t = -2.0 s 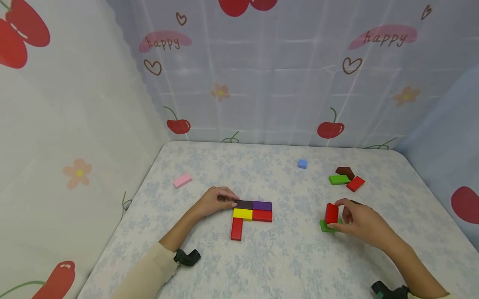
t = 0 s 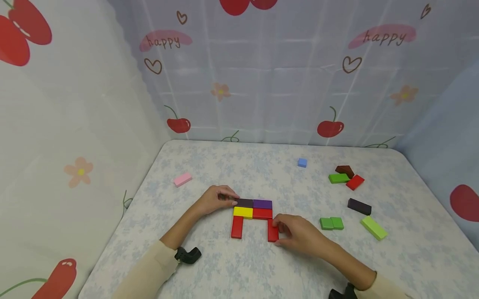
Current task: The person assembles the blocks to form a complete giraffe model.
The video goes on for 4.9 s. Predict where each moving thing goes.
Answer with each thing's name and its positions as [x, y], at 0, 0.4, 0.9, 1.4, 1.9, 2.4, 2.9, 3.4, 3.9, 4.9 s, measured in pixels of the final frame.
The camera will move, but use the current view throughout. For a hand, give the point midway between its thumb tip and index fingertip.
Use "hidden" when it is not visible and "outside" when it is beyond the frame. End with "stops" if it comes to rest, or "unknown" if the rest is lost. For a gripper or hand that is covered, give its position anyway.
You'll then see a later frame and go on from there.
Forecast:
small green square block: [326, 223] [326, 223] [326, 223] [326, 223] [326, 223] [326, 223] [326, 223] [311, 220] [287, 240] [274, 251]
right hand: [275, 236] [273, 236] [276, 236] [276, 238] [276, 238] [315, 221] [330, 227] [315, 224] [291, 243] [279, 256]

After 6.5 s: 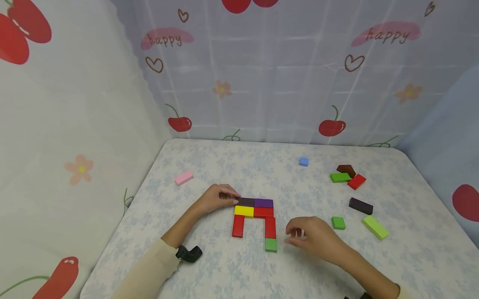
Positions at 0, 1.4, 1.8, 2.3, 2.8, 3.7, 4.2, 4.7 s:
small green square block: [338, 223] [329, 219] [298, 225] [261, 241] [245, 246] [240, 244] [236, 241] [236, 241]
right hand: [288, 240] [332, 223] [302, 230] [265, 245] [249, 252] [243, 249] [240, 247] [240, 247]

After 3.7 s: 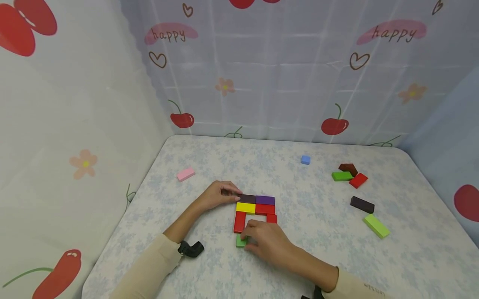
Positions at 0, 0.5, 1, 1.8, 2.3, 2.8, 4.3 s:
right hand: [245, 246] [242, 244] [241, 244] [275, 191] [310, 167] [337, 166] [335, 175]

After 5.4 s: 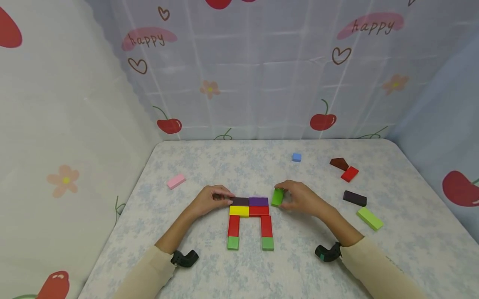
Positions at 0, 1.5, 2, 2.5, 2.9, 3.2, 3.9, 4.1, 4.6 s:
dark brown rectangular block: [355, 199] [355, 199] [355, 199] [355, 199] [356, 197] [348, 196] [343, 194] [333, 189] [303, 182]
right hand: [279, 197] [275, 203] [299, 186] [352, 192] [357, 201] [351, 195] [344, 197] [334, 193] [305, 186]

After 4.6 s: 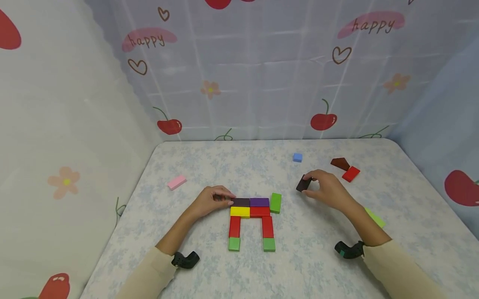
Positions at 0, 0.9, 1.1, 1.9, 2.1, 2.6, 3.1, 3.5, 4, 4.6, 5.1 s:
dark brown rectangular block: [304, 183] [283, 184] [283, 184] [280, 184] stops
lime rectangular block: [376, 218] [376, 218] [376, 218] [376, 218] [376, 218] [376, 218] [376, 218] [376, 218] [376, 218] [376, 218] [365, 223]
right hand: [306, 186] [285, 187] [286, 183] [282, 182] [281, 182] [280, 184] [281, 184] [288, 172] [335, 169] [374, 205] [365, 223]

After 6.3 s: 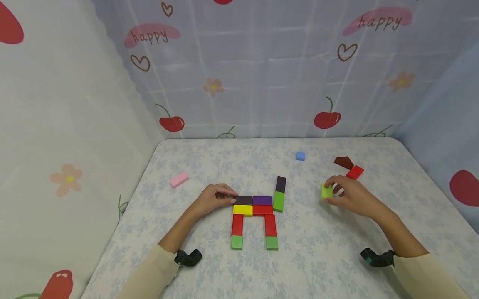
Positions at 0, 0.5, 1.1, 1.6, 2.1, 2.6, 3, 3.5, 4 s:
lime rectangular block: [326, 192] [316, 183] [303, 177] [300, 178] [296, 173] [287, 168] [284, 169] stops
right hand: [328, 195] [316, 188] [304, 182] [305, 173] [299, 171] [290, 166] [288, 167] stops

